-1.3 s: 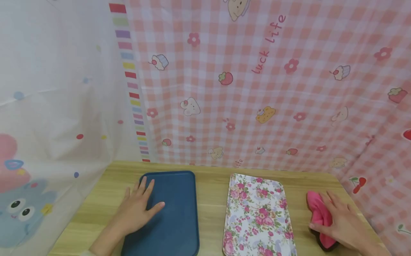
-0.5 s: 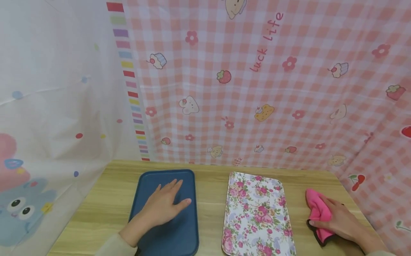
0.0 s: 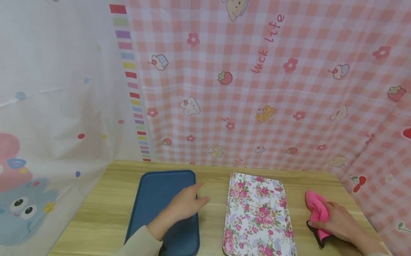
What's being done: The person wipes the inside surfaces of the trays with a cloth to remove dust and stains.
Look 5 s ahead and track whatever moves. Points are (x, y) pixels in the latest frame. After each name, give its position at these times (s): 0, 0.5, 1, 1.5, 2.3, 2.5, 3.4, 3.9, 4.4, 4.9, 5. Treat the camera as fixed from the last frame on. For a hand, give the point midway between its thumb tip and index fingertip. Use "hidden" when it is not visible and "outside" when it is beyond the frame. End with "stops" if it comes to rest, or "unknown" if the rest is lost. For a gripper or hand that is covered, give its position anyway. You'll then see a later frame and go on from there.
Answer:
white floral tray: (258, 215) (258, 215) (258, 215) (258, 215) (261, 214) (261, 213) (260, 211) (260, 206) stops
pink cleaning cloth: (319, 215) (317, 215) (315, 214) (314, 213) (314, 214) (314, 213) (316, 209) (318, 193) (306, 182) (289, 178) (285, 178)
left hand: (207, 187) (222, 192) (224, 203) (225, 207) (229, 209) (235, 208) stops
right hand: (309, 206) (306, 208) (306, 207) (305, 206) (305, 206) (305, 206) (306, 203) (308, 187) (295, 177) (283, 171) (280, 171)

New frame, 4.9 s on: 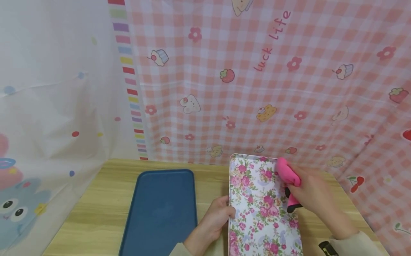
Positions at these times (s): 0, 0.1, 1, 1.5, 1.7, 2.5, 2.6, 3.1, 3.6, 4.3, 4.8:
pink cleaning cloth: (290, 178) (286, 178) (278, 177) (269, 175) (264, 175) (245, 174) (244, 174) (242, 178) (245, 183) (266, 181) (273, 182)
right hand: (283, 171) (281, 171) (272, 174) (263, 171) (259, 171) (242, 169) (241, 170) (238, 174) (242, 179) (261, 178) (269, 177)

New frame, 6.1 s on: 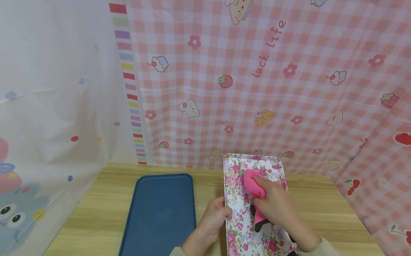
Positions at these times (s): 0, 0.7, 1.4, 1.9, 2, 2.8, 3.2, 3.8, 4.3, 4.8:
pink cleaning cloth: (256, 190) (240, 191) (241, 196) (257, 197) (261, 198) (274, 198) (274, 200) (269, 202) (258, 203) (245, 202)
right hand: (250, 184) (237, 186) (238, 194) (252, 195) (256, 196) (270, 195) (268, 195) (263, 196) (254, 197) (242, 199)

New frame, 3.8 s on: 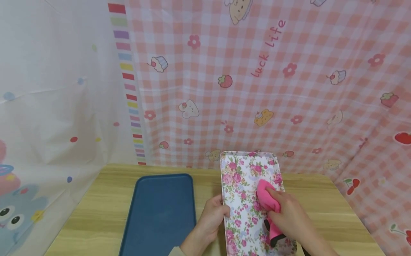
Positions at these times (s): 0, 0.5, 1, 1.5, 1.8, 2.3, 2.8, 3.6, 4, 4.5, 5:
pink cleaning cloth: (269, 202) (258, 203) (245, 202) (239, 204) (241, 206) (253, 209) (271, 208) (276, 211) (268, 213) (254, 213) (245, 217)
right hand: (263, 196) (254, 197) (242, 198) (235, 201) (239, 204) (252, 207) (267, 206) (271, 209) (263, 212) (251, 211) (241, 217)

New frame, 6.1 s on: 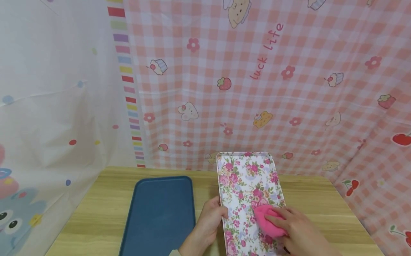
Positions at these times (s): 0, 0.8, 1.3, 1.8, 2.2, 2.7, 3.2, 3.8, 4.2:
pink cleaning cloth: (270, 222) (267, 222) (252, 226) (244, 227) (242, 230) (257, 228) (274, 226) (275, 235) (271, 240)
right hand: (267, 222) (262, 222) (248, 226) (241, 229) (239, 235) (251, 237) (269, 228) (271, 235) (261, 242)

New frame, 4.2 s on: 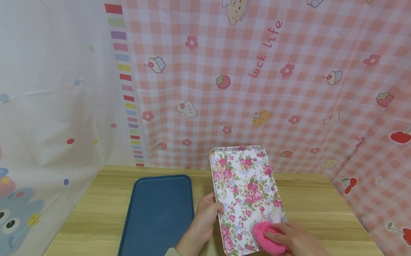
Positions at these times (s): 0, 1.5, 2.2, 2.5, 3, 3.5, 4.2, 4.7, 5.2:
pink cleaning cloth: (270, 238) (240, 228) (241, 212) (242, 205) (236, 195) (234, 182) (232, 167) (235, 165) (242, 164)
right hand: (260, 240) (235, 235) (243, 213) (243, 206) (238, 194) (235, 179) (233, 164) (236, 162) (242, 161)

